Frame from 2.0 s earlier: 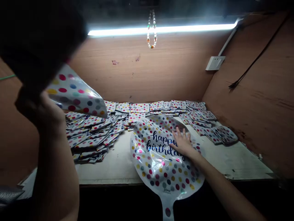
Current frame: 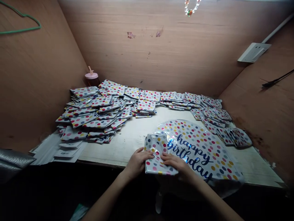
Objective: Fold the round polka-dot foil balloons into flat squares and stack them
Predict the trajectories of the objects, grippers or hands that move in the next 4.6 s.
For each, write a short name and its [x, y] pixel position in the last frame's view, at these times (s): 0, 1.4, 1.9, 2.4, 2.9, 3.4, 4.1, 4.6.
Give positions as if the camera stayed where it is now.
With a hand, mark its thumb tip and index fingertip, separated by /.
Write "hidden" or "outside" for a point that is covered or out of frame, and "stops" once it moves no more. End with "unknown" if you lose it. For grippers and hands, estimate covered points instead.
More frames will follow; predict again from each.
polka-dot foil balloon: [158, 154] [156, 138] [129, 86] [132, 95] stops
polka-dot foil balloon: [198, 157] [198, 157] [198, 157] [187, 146] [169, 145] [167, 140] [164, 140] [166, 143]
left hand: [148, 159]/[154, 157] [146, 133]/[145, 128] [125, 81]/[123, 79] [155, 172]/[167, 163] [142, 150]/[144, 153] [137, 136]/[137, 129] [167, 170]/[167, 149] [172, 178]/[168, 152]
right hand: [169, 171]/[164, 162] [159, 142]/[160, 131] [159, 141]/[161, 131] [181, 162]/[177, 149] [201, 162]/[194, 161] [197, 149]/[199, 155] [203, 178]/[192, 161] [210, 180]/[201, 170]

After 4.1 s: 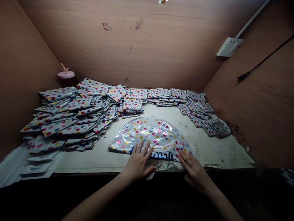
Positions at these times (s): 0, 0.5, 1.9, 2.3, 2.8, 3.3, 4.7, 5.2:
polka-dot foil balloon: [152, 139] [153, 142] [143, 174] [140, 147] [139, 153] [138, 160] [141, 150] [142, 150]
left hand: [155, 169]/[154, 149] [159, 178]/[156, 151] [125, 179]/[131, 174] [116, 157]/[112, 148] [125, 178]/[131, 162] [116, 170]/[124, 166] [117, 134]/[117, 137] [126, 153]/[127, 141]
right hand: [189, 172]/[179, 157] [195, 173]/[186, 165] [163, 183]/[154, 174] [156, 144]/[159, 149] [158, 166]/[153, 154] [161, 171]/[157, 168] [129, 153]/[134, 137] [131, 153]/[134, 138]

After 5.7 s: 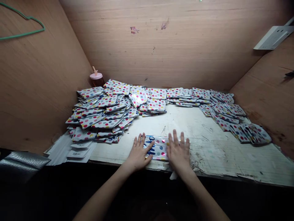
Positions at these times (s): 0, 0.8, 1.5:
polka-dot foil balloon: [163, 149] [158, 155] [164, 151]
left hand: [151, 155]/[154, 141] [139, 180]/[148, 158] [154, 148]/[149, 136]
right hand: [163, 147]/[166, 135] [158, 179]/[150, 171] [174, 148]/[174, 145]

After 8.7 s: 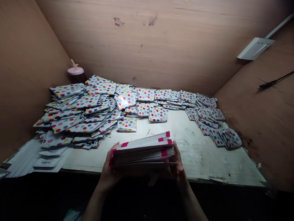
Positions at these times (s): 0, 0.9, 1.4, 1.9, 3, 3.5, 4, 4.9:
stack of white and pink packaging sleeves: [142, 157] [143, 162] [142, 161] [143, 161] [147, 151] [147, 154] [151, 158] [154, 165]
stack of white and pink packaging sleeves: [142, 143] [142, 146] [142, 146] [143, 146] [138, 138] [142, 143] [147, 145] [148, 147]
left hand: [129, 167]/[117, 144] [131, 167]/[116, 145] [131, 165]/[117, 145] [131, 165]/[117, 144] [120, 165]/[119, 147] [130, 163]/[128, 150] [136, 166]/[130, 148] [135, 167]/[130, 150]

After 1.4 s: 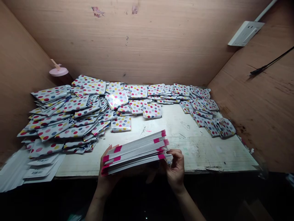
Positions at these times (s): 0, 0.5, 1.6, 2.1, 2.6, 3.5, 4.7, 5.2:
stack of white and pink packaging sleeves: [137, 160] [138, 161] [142, 149] [142, 152] [146, 156] [150, 163] [151, 162] [216, 121]
stack of white and pink packaging sleeves: [136, 145] [136, 145] [131, 138] [135, 142] [140, 143] [141, 146] [142, 147] [140, 141]
left hand: [126, 166]/[110, 147] [126, 165]/[110, 146] [114, 167]/[113, 149] [125, 164]/[122, 150] [131, 166]/[125, 149] [131, 167]/[124, 150] [132, 168]/[124, 150] [127, 142]/[123, 137]
right hand: [163, 158]/[171, 154] [162, 158]/[167, 153] [106, 174]/[106, 166] [157, 157]/[167, 137] [181, 139]/[172, 130] [170, 138]/[171, 133] [165, 136]/[165, 134] [235, 132]/[246, 129]

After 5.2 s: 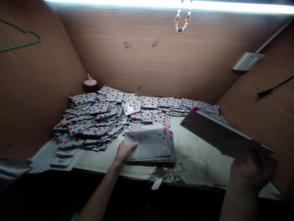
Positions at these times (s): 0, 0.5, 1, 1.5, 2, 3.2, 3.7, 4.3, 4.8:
stack of white and pink packaging sleeves: [223, 135] [191, 150] [157, 165] [158, 177] [164, 181] [154, 213] [151, 207] [166, 206] [164, 205]
stack of white and pink packaging sleeves: [150, 145] [149, 137] stops
small pink cardboard scraps: hidden hidden hidden hidden [187, 178] [188, 158] stops
left hand: [138, 145]/[134, 141] [143, 163]/[131, 137] [143, 169]/[140, 160] [144, 176]/[140, 168] [154, 182]/[146, 173] [138, 209]/[130, 199] [137, 213]/[129, 203] [143, 197]/[138, 190] [138, 197]/[136, 187]

